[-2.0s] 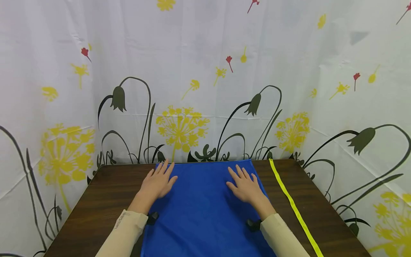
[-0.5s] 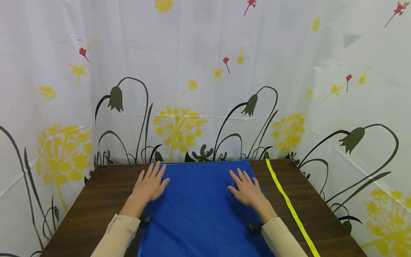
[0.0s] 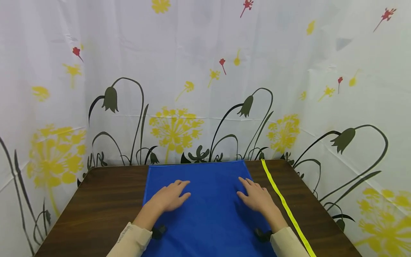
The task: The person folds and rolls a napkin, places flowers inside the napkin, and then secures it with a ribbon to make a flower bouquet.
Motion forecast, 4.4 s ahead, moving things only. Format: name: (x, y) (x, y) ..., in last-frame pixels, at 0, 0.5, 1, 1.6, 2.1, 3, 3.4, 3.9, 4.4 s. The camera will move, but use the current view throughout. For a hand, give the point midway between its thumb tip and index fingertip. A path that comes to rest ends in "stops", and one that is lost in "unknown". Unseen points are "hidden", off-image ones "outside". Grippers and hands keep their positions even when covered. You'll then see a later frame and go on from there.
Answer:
blue satin napkin: (204, 209) (204, 209) (204, 209) (196, 203) (197, 203) (195, 206) (193, 208) (188, 211) (181, 211)
left hand: (182, 187) (209, 214) (225, 249) outside outside (242, 256) (239, 247) (232, 241) (218, 239)
right hand: (231, 185) (247, 200) (257, 212) (255, 213) (259, 212) (253, 222) (248, 221) (238, 213) (223, 205)

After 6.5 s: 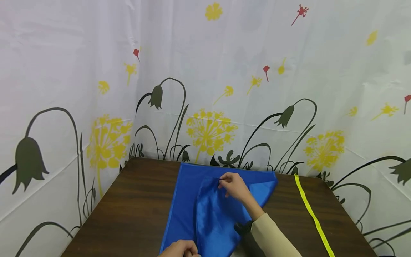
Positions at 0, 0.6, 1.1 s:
left hand: (191, 255) (175, 250) (174, 242)
right hand: (211, 181) (200, 173) (193, 169)

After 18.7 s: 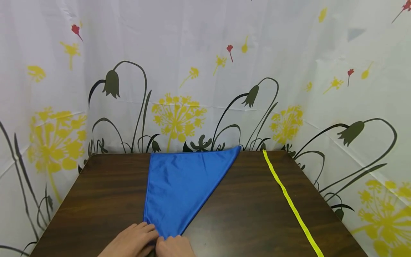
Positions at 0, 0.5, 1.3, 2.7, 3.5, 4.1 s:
left hand: (149, 245) (152, 243) (152, 241) (155, 236) (153, 235) (153, 229)
right hand: (154, 250) (156, 246) (161, 240) (160, 240) (162, 237) (164, 235)

